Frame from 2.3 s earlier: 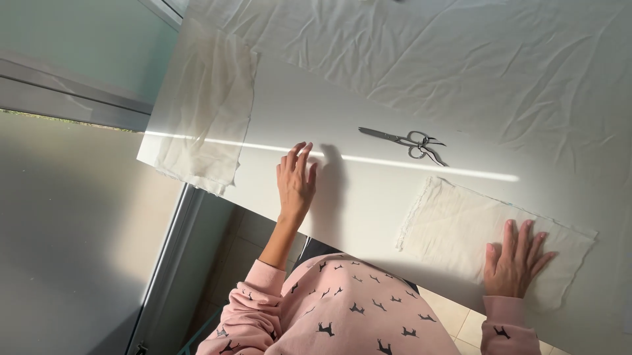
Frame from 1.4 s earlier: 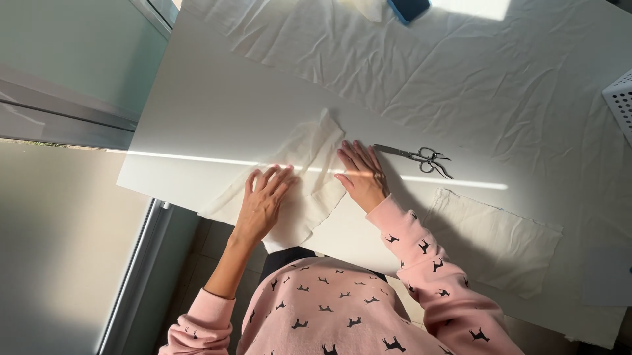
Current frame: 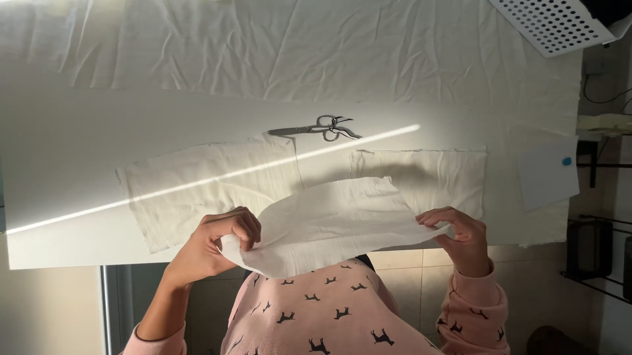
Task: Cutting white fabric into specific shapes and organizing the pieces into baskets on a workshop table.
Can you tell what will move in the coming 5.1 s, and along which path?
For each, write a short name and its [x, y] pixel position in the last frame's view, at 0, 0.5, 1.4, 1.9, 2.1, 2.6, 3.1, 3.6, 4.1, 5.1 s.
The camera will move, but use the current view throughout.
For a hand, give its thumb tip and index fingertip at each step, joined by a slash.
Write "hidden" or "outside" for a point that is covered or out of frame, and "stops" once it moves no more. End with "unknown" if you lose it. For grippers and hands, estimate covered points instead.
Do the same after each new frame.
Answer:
white rectangular fabric piece: [336, 225] [447, 199] [428, 192] [431, 190] [433, 191] [431, 187] [431, 191] [427, 181] [424, 186] [424, 186]
left hand: [264, 260]/[247, 253] [366, 169]/[363, 191] [369, 189]/[360, 178] [409, 168]/[408, 162] [413, 163]/[415, 154] [414, 153]/[414, 151] [449, 162]/[445, 159] [479, 182]/[492, 170] [481, 194]/[497, 172] [153, 206]/[128, 214]
right hand: [424, 230]/[427, 226] [517, 177]/[516, 178] [484, 177]/[484, 177] [487, 163]/[490, 160] [494, 168]/[495, 167] [487, 159]/[489, 154] [493, 163]/[498, 155] [480, 198]/[506, 175] [489, 206]/[505, 188] [306, 173]/[324, 160]

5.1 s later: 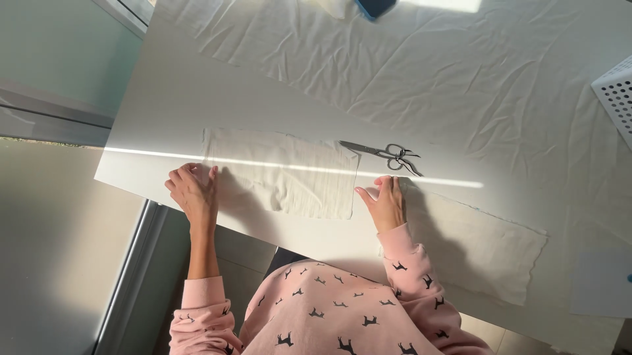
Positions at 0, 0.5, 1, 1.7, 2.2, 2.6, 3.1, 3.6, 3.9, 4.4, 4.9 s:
white rectangular fabric piece: [281, 175] [329, 225] [492, 246] [464, 248] [471, 251] [466, 251] [467, 249] [467, 249] hidden hidden hidden
stack of white fabric rectangles: [469, 245] [469, 245] [469, 245] [469, 245] [469, 245] [469, 245] [469, 245] [469, 245] [451, 257] outside outside
left hand: [217, 168]/[195, 167] [265, 188]/[275, 175] [439, 228]/[430, 212] [421, 224]/[405, 216] [422, 201]/[430, 207] [416, 194]/[418, 192] [492, 251]/[507, 238] [430, 212]/[429, 186] [419, 211]/[420, 195] unknown
right hand: [356, 189]/[377, 183] [427, 236]/[434, 244] [577, 291]/[600, 281] [525, 268]/[547, 259] [546, 247]/[550, 249] [544, 241]/[546, 243] [478, 249]/[496, 228] [493, 263]/[519, 248] [506, 265]/[520, 264] outside outside

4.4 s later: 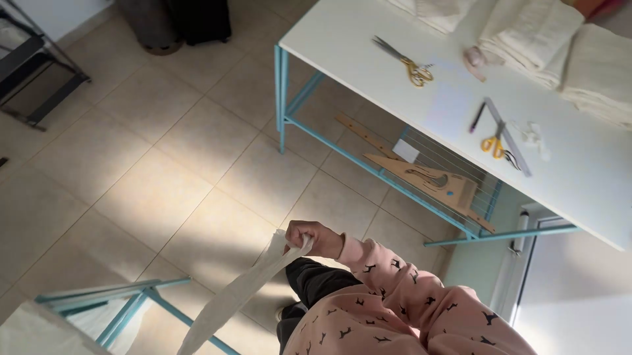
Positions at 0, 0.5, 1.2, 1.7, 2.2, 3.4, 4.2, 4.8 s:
stack of white fabric rectangles: [232, 296] [380, 129] [350, 41] [367, 17] [373, 24] [373, 24] hidden hidden
gold-handled scissors: [407, 63] [407, 63] [402, 55] [504, 88] [559, 176] hidden hidden hidden
rolled measuring tape: [476, 59] [476, 59] [476, 59] [476, 59] [485, 64] [560, 91] hidden hidden
right hand: [294, 259]/[304, 246] [450, 153]/[461, 145] [406, 62]/[411, 53] [501, 95]/[510, 95] [555, 177]/[562, 184] [465, 120]/[468, 111] outside outside

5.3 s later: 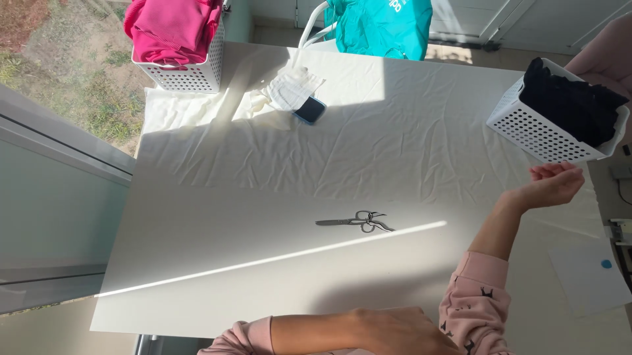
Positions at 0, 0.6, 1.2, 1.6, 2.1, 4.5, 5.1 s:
white basket of pink fabric: [180, 44] [179, 27] [171, 5] [348, 106] [578, 257] hidden [595, 242]
small pink fabric scrap: hidden hidden hidden [393, 142] outside outside outside
left hand: [438, 354]/[442, 354] [164, 61]/[168, 64] [152, 70]/[154, 60] [288, 112]/[300, 101] [546, 208]/[558, 207] unknown
right hand: [576, 172]/[557, 164] [401, 200]/[394, 205] [385, 177]/[391, 159] [466, 170]/[480, 149] outside outside outside

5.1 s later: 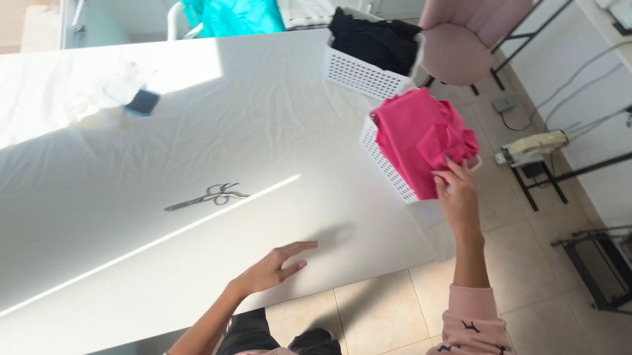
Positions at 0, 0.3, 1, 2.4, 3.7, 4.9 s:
thin white fabric piece: [118, 89] [118, 89] [85, 80] [67, 183] [209, 266] [339, 348]
phone in blue case: [143, 102] [143, 102] [131, 100] [135, 118] stops
left hand: [303, 262]/[313, 248] [90, 171]/[93, 162] [90, 58]/[85, 60] [68, 144]/[78, 128] [140, 254]/[140, 240] [301, 291]/[304, 279]
right hand: [437, 179]/[436, 171] [274, 137]/[273, 125] [83, 89]/[104, 60] [72, 172]/[86, 157] [291, 239]/[288, 230] outside

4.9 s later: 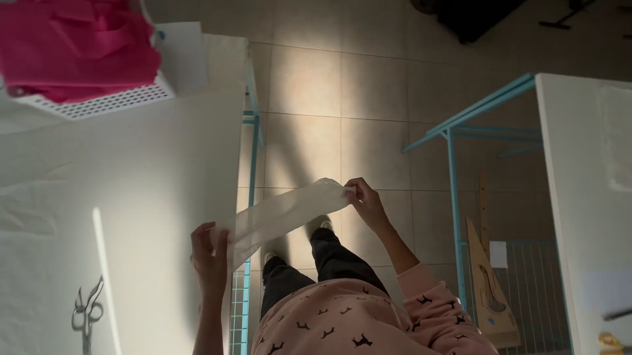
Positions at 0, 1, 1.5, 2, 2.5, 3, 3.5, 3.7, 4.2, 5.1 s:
thin white fabric piece: [286, 212] outside outside outside outside hidden hidden hidden hidden hidden
silver scissors: [86, 323] [86, 323] [86, 323] [86, 323] [86, 323] [86, 323] [84, 321] [105, 305] [65, 226] [152, 176]
large white fabric sheet: [25, 217] [25, 217] [25, 217] [25, 217] [25, 217] [25, 217] [25, 217] [25, 217] [25, 217] outside
left hand: [227, 236]/[217, 230] outside outside outside [500, 143]/[497, 121] outside outside outside outside outside
right hand: [346, 197]/[348, 190] outside outside outside [520, 145]/[534, 120] [336, 233]/[320, 223] [126, 312]/[96, 325] [112, 304]/[102, 308] [68, 226]/[44, 235] [157, 174]/[145, 174]

